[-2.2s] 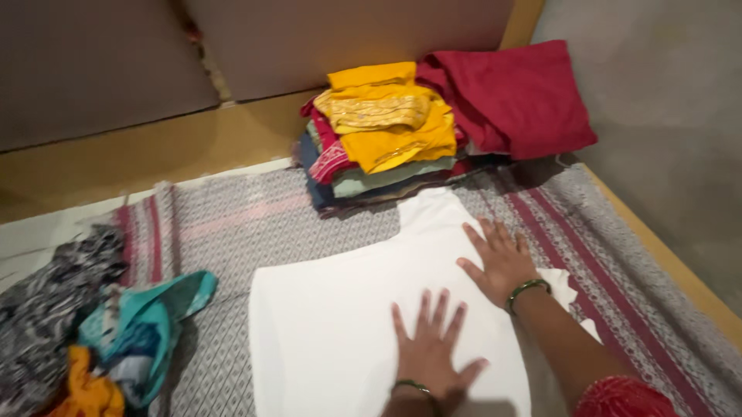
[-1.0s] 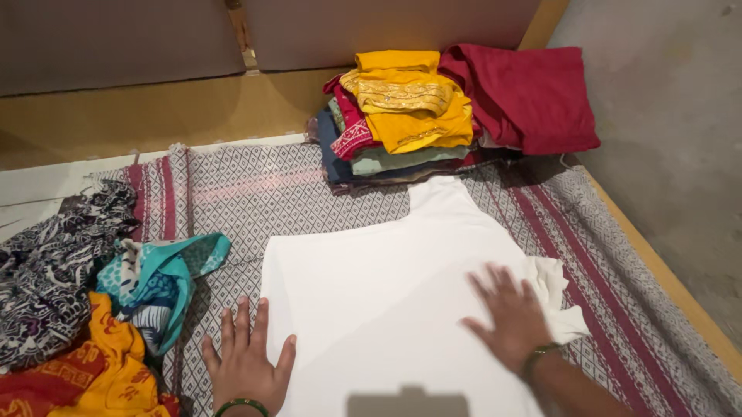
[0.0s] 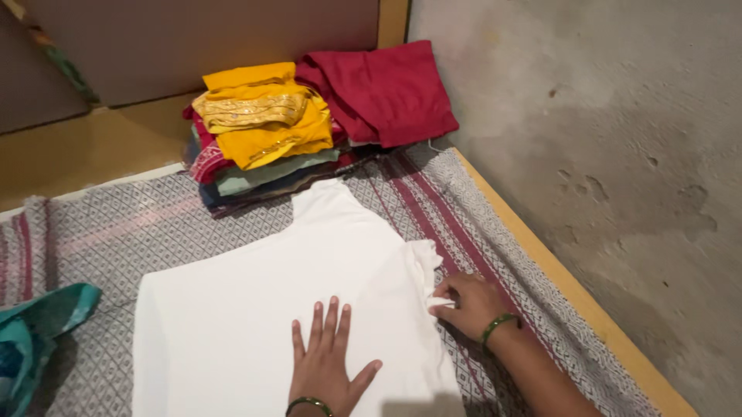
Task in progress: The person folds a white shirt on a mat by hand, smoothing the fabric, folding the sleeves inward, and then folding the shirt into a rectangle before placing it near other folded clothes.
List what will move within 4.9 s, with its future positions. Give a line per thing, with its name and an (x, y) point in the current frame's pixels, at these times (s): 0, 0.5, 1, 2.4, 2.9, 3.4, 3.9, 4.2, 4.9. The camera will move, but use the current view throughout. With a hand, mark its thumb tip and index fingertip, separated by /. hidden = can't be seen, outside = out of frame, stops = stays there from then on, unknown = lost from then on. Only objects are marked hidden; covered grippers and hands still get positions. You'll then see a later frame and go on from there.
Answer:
white shirt: (296, 336) (296, 336) (296, 336) (296, 336) (296, 336) (296, 336) (296, 336) (307, 334) (297, 313)
left hand: (378, 362)/(342, 307) (379, 363)/(342, 307) (380, 362)/(340, 307) (380, 366)/(340, 305) outside/(337, 370) outside outside outside (190, 392)/(188, 377)
right hand: (438, 314)/(440, 298) (473, 308)/(483, 306) (468, 297)/(472, 284) (385, 335)/(386, 292) (382, 379)/(385, 329) (412, 400)/(417, 341) outside (450, 402)/(455, 399) (408, 277)/(403, 298)

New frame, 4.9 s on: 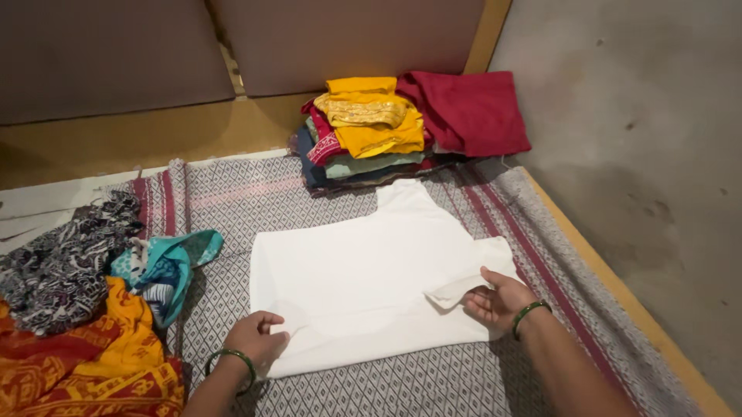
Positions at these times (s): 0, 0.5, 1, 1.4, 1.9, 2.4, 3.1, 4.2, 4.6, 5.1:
left hand: (283, 335)/(281, 324) (279, 313)/(276, 304) (346, 327)/(342, 293) (366, 343)/(356, 304) (461, 374)/(454, 318) (468, 374)/(466, 316) (469, 375)/(462, 318) (388, 331)/(380, 293) (294, 358)/(257, 331) (276, 372)/(256, 380)
right hand: (482, 267)/(475, 285) (473, 250)/(467, 259) (384, 314)/(377, 287) (448, 347)/(446, 303) (473, 271)/(479, 269) (472, 252)/(478, 254) (443, 296)/(431, 272) (444, 303)/(432, 268) stops

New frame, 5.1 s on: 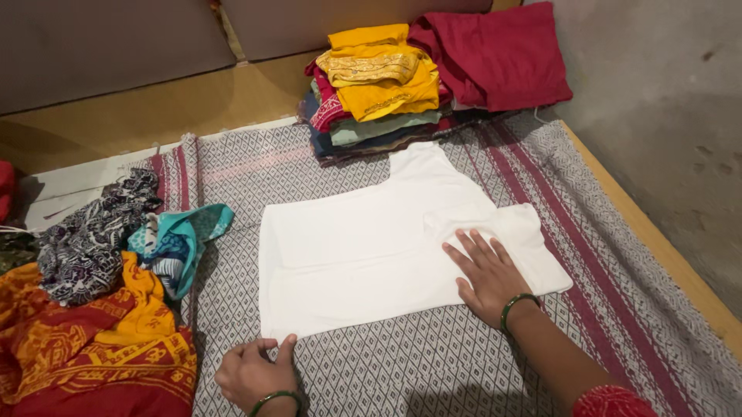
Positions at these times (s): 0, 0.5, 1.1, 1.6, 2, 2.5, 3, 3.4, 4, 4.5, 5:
left hand: (293, 343)/(273, 350) (284, 339)/(263, 343) (426, 317)/(404, 274) (352, 297)/(331, 263) (440, 222)/(440, 213) (458, 221)/(450, 210) (467, 213)/(467, 200) (474, 276)/(488, 248) (449, 272)/(456, 268) (461, 282)/(465, 263) (469, 295)/(465, 250)
right hand: (461, 279)/(448, 242) (461, 278)/(448, 241) (464, 280)/(451, 243) (466, 282)/(453, 243) (474, 272)/(466, 256) (477, 264)/(471, 250) (482, 217)/(475, 210) (500, 259)/(510, 238) (510, 279)/(499, 258) (493, 274)/(492, 253) (471, 276)/(488, 234)

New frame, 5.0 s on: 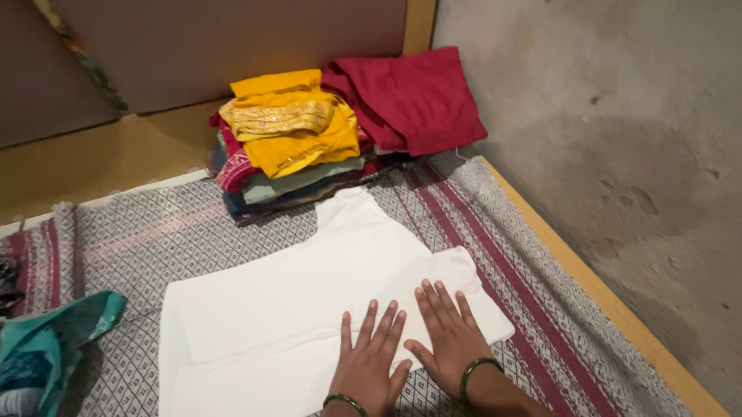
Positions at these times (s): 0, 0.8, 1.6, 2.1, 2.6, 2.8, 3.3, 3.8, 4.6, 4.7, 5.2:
white shirt: (325, 317) (325, 317) (315, 335) (344, 344) stops
left hand: (408, 363)/(398, 312) (188, 340)/(169, 317) (179, 322)/(186, 313) outside/(200, 416) (309, 371)/(315, 344) (360, 354)/(354, 308) (375, 353)/(355, 300) (378, 355)/(356, 300) (312, 351)/(301, 311) (337, 348)/(319, 307) (199, 356)/(193, 345)
right hand: (408, 341)/(420, 290) (394, 312)/(411, 298) (348, 256)/(342, 252) (396, 361)/(395, 351) (343, 378)/(350, 361) (359, 338)/(358, 318) (378, 333)/(388, 316) (409, 300)/(422, 261) stops

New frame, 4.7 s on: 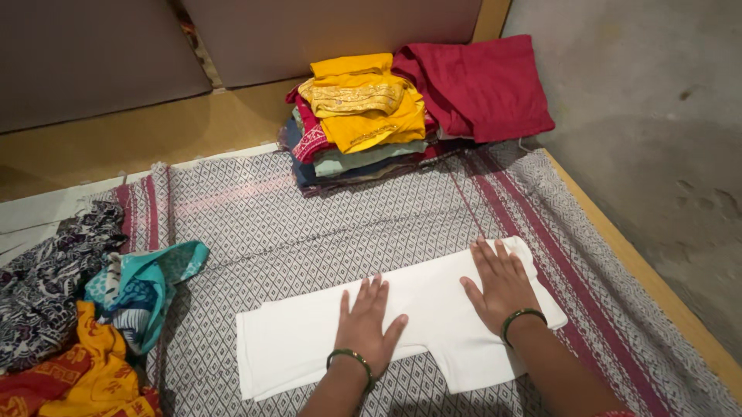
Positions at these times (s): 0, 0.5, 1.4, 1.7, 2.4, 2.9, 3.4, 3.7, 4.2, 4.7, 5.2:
left hand: (398, 318)/(381, 278) (273, 309)/(266, 299) (392, 325)/(383, 283) (392, 331)/(377, 282) (478, 379)/(472, 375) (425, 271)/(431, 277) (422, 287)/(409, 261) (418, 284)/(411, 267) (439, 303)/(437, 276) (448, 311)/(437, 277) (448, 310)/(437, 275)
right hand: (465, 279)/(477, 243) (465, 279)/(477, 243) (467, 279)/(479, 243) (469, 278)/(482, 243) (494, 302)/(481, 299) (499, 286)/(488, 286) (483, 291)/(477, 268) (483, 291)/(478, 262) (455, 299)/(449, 265) (465, 297)/(477, 257) (453, 300)/(457, 264)

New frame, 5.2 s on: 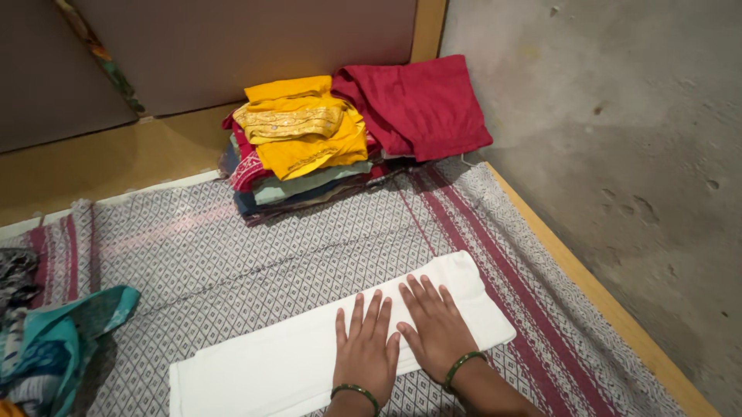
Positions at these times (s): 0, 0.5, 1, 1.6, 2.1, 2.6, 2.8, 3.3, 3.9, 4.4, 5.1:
white shirt: (345, 342) (345, 342) (348, 346) (352, 346) (358, 346) (351, 354) (345, 360) outside (315, 415) (324, 402) (332, 405)
left hand: (397, 335)/(385, 300) (228, 379)/(192, 352) (208, 379)/(175, 389) (226, 376)/(180, 360) (233, 374)/(199, 358) (218, 376)/(206, 349) (219, 388)/(217, 355) outside (299, 407)/(300, 339) (233, 380)/(234, 358) outside/(246, 375)
right hand: (401, 325)/(404, 286) (399, 328)/(402, 287) (362, 378)/(371, 318) (351, 406)/(369, 322) (352, 408)/(373, 323) (351, 408)/(370, 324) (353, 407)/(372, 323) outside/(289, 407) (348, 377)/(321, 385) (351, 390)/(353, 358) (342, 403)/(353, 383)

